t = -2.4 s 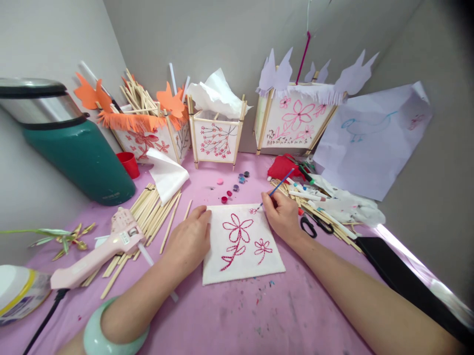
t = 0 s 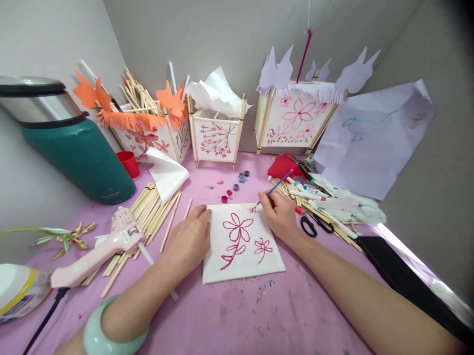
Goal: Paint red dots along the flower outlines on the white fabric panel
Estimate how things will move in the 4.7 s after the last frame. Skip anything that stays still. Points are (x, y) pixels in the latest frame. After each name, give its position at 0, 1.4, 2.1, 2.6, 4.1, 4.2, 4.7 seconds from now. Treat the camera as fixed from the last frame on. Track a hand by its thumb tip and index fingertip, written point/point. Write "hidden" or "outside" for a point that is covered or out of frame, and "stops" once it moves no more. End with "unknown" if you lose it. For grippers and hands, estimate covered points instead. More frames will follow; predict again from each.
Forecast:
thin blue paintbrush: (273, 189) (271, 189) (282, 188) (285, 189) (245, 181) stops
right hand: (261, 195)/(265, 207) (258, 197)/(262, 208) (272, 191)/(267, 194) (276, 188)/(270, 191) (234, 186)/(232, 191) stops

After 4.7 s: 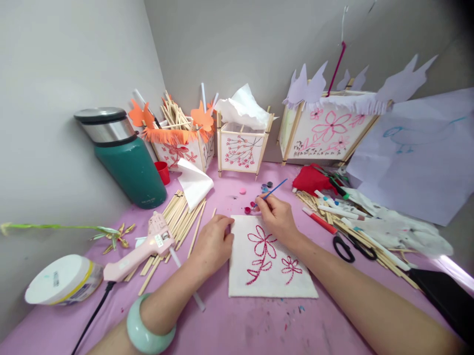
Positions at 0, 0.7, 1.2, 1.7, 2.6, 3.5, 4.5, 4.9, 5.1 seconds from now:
thin blue paintbrush: (269, 194) (280, 189) (275, 198) (269, 203) stops
right hand: (259, 199)/(257, 204) (266, 193)/(264, 199) (266, 199)/(265, 207) (258, 208)/(257, 214) stops

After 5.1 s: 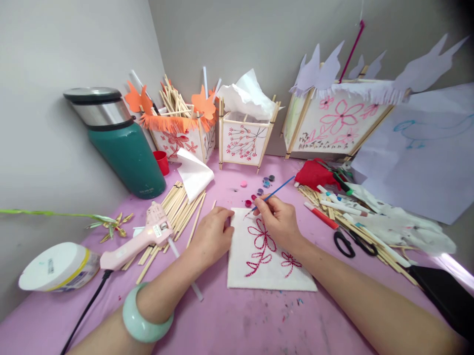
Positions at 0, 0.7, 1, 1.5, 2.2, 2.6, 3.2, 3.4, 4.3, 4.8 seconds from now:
right hand: (257, 201)/(256, 206) (257, 201)/(256, 207) (256, 201)/(255, 207) (257, 202)/(256, 208) (258, 202)/(257, 211) (257, 203)/(257, 212) (256, 206)/(254, 215) stops

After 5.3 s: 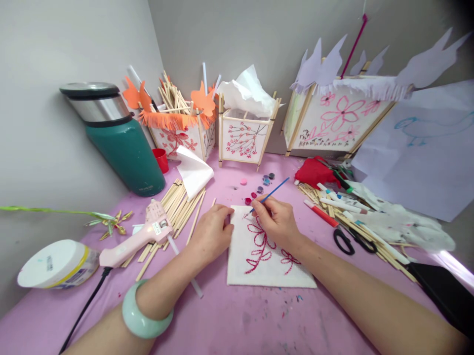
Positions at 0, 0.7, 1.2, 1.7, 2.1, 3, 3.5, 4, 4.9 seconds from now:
thin blue paintbrush: (266, 198) (266, 198) (285, 186) (276, 189) (270, 197) (266, 198) (266, 200) (270, 196) (272, 189)
right hand: (255, 204)/(255, 213) (254, 206)/(254, 215) (267, 192)/(263, 196) (263, 193)/(259, 196) (258, 202)/(257, 212) (255, 205)/(255, 215) (253, 207)/(252, 217) (258, 202)/(256, 211) (260, 193)/(257, 198)

